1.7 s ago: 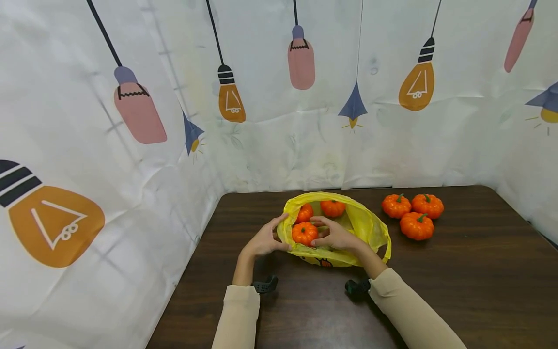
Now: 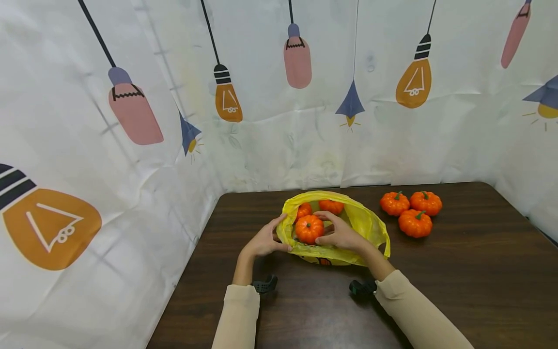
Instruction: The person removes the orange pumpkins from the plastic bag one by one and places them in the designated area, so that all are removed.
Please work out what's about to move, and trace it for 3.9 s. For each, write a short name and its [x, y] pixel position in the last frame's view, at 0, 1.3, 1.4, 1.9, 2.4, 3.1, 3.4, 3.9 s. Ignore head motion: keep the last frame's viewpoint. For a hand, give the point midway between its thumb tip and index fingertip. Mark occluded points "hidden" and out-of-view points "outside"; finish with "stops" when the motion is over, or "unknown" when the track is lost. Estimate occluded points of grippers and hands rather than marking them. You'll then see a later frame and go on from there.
small orange pumpkin: [310, 229] [348, 214] [354, 212] [380, 212] [411, 209] [447, 208] [455, 212] [455, 220]
right hand: [306, 228] [348, 213] [354, 213] [382, 213] [414, 209] [450, 210] [458, 212] [460, 219]

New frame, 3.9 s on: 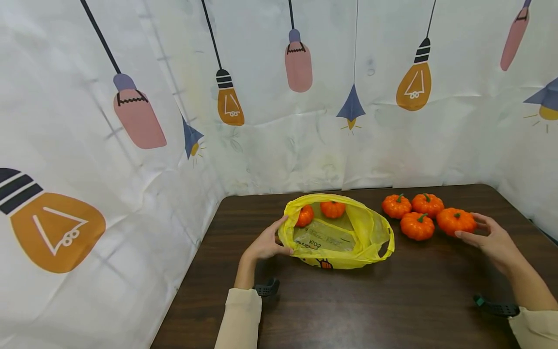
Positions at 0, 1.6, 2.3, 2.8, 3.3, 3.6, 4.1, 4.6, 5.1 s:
right hand: [461, 221] [457, 226] [465, 224] [439, 198] [352, 210] [321, 218] [303, 217] [298, 215] [298, 215]

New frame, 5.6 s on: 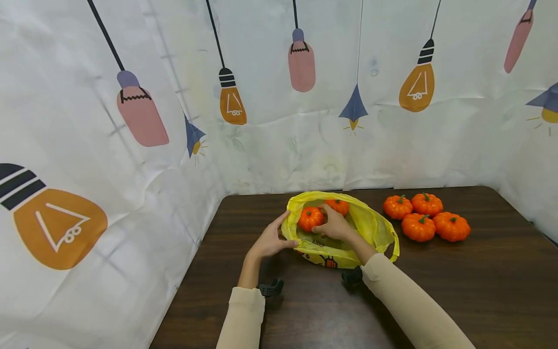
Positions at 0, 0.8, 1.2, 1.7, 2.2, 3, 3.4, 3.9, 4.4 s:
small orange pumpkin: [311, 219] [316, 218] [322, 219] [342, 214] [371, 213] [404, 215] [413, 222] [426, 239] [425, 250]
right hand: [306, 219] [313, 218] [319, 221] [342, 217] [372, 215] [407, 217] [417, 224] [430, 242] [429, 252]

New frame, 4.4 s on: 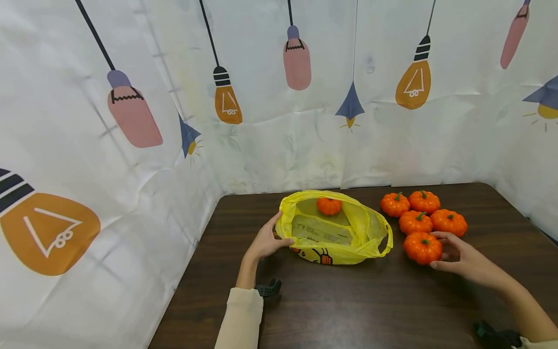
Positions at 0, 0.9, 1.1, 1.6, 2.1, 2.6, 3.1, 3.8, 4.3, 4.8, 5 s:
small orange pumpkin: [329, 206] [329, 206] [329, 206] [329, 206] [329, 206] [329, 206] [329, 206] [325, 203] [325, 206] [329, 216] [332, 217]
right hand: [426, 250] [421, 251] [421, 251] [424, 242] [380, 222] [331, 219] [324, 209] [322, 209] [323, 209] [326, 216] [328, 217]

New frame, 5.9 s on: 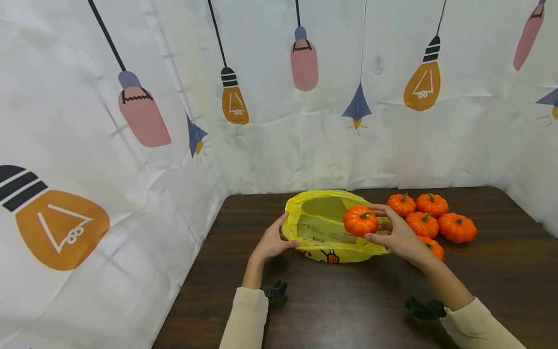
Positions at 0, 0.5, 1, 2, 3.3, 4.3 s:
small orange pumpkin: [360, 221] [398, 220] [434, 224] [468, 242] [462, 255] hidden
right hand: [361, 222] [402, 221] [439, 225] [472, 242] [467, 255] unknown

